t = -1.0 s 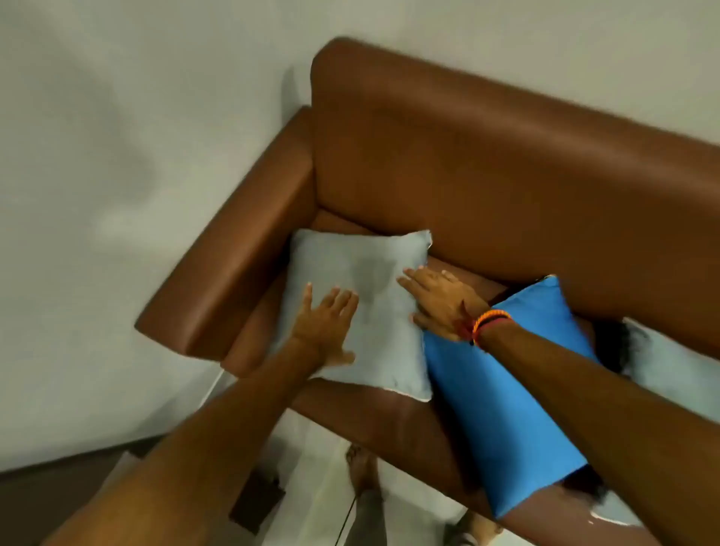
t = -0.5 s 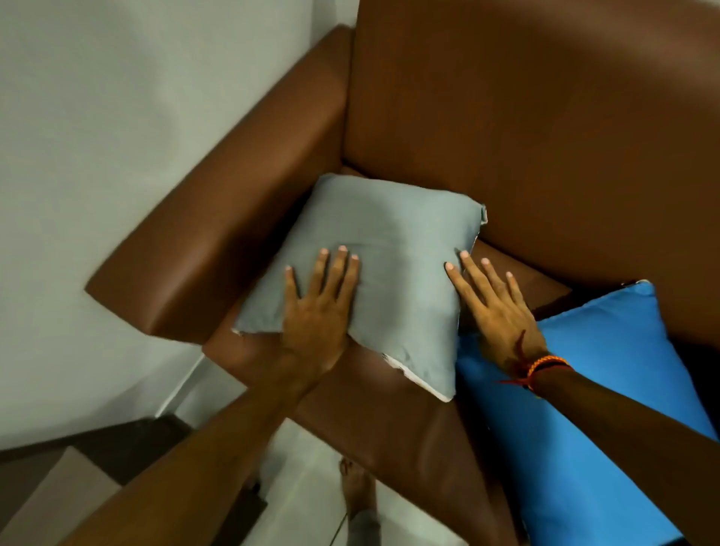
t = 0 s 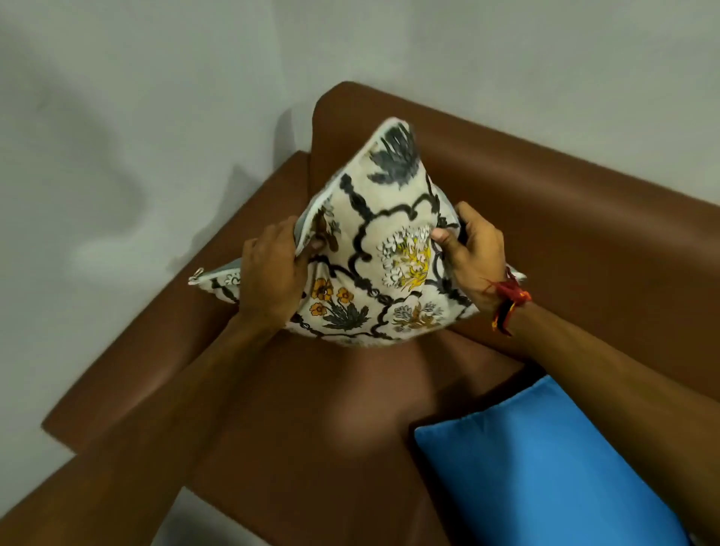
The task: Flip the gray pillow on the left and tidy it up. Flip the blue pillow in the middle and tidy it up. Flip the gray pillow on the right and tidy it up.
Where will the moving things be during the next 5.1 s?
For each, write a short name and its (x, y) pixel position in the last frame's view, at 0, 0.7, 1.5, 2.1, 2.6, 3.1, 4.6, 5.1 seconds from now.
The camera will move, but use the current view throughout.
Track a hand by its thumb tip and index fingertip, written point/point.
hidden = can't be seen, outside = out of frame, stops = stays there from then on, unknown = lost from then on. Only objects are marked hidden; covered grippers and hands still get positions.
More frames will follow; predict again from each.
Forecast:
gray and cream floral pillow: (371, 253) (415, 265) (452, 285) stops
blue patterned pillow: (546, 478) (546, 478) (546, 478) (572, 488) (635, 369) (610, 347) (672, 378) (672, 378)
left hand: (313, 237)/(302, 226) (354, 210)/(351, 215) (519, 530)/(540, 453) (525, 481)/(523, 464) (599, 337)/(554, 336) (567, 297)/(528, 294) outside outside
right hand: (429, 223)/(447, 236) (477, 225)/(479, 237) (585, 415)/(586, 389) outside/(638, 511) outside (669, 375)/(707, 319) outside outside

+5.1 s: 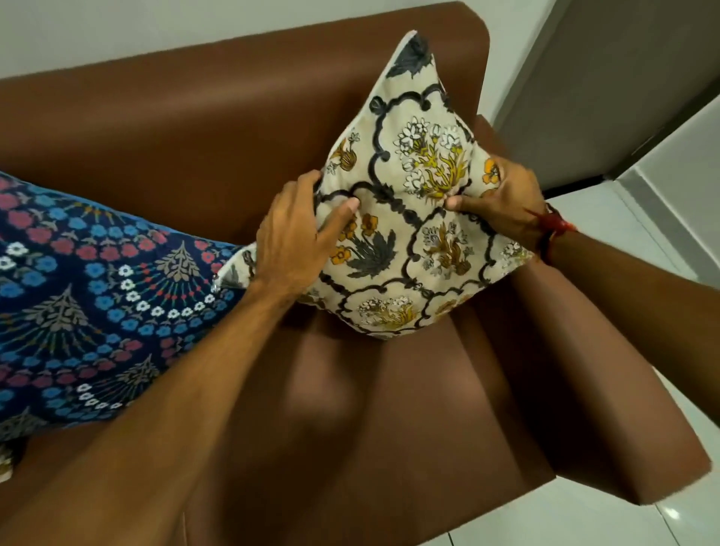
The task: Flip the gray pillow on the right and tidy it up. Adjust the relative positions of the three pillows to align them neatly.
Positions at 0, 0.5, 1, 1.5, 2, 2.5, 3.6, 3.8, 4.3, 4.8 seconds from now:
blue patterned pillow: (73, 310) (73, 310) (54, 318) (6, 366) (50, 307) (76, 295) (89, 295) stops
gray and cream floral pillow: (405, 208) (378, 215) (333, 240) (312, 245) (312, 245) (312, 245) (404, 212) (406, 224) (406, 224) hidden
left hand: (354, 196)/(321, 175) (292, 209)/(261, 182) outside outside outside outside (341, 170)/(303, 122) (285, 166)/(242, 113) outside outside
right hand: (441, 195)/(456, 162) (405, 220)/(439, 144) (223, 276)/(233, 254) (234, 259)/(221, 268) (165, 286)/(171, 251) (78, 239)/(108, 185) (478, 187)/(496, 153) (442, 155)/(471, 114) outside outside

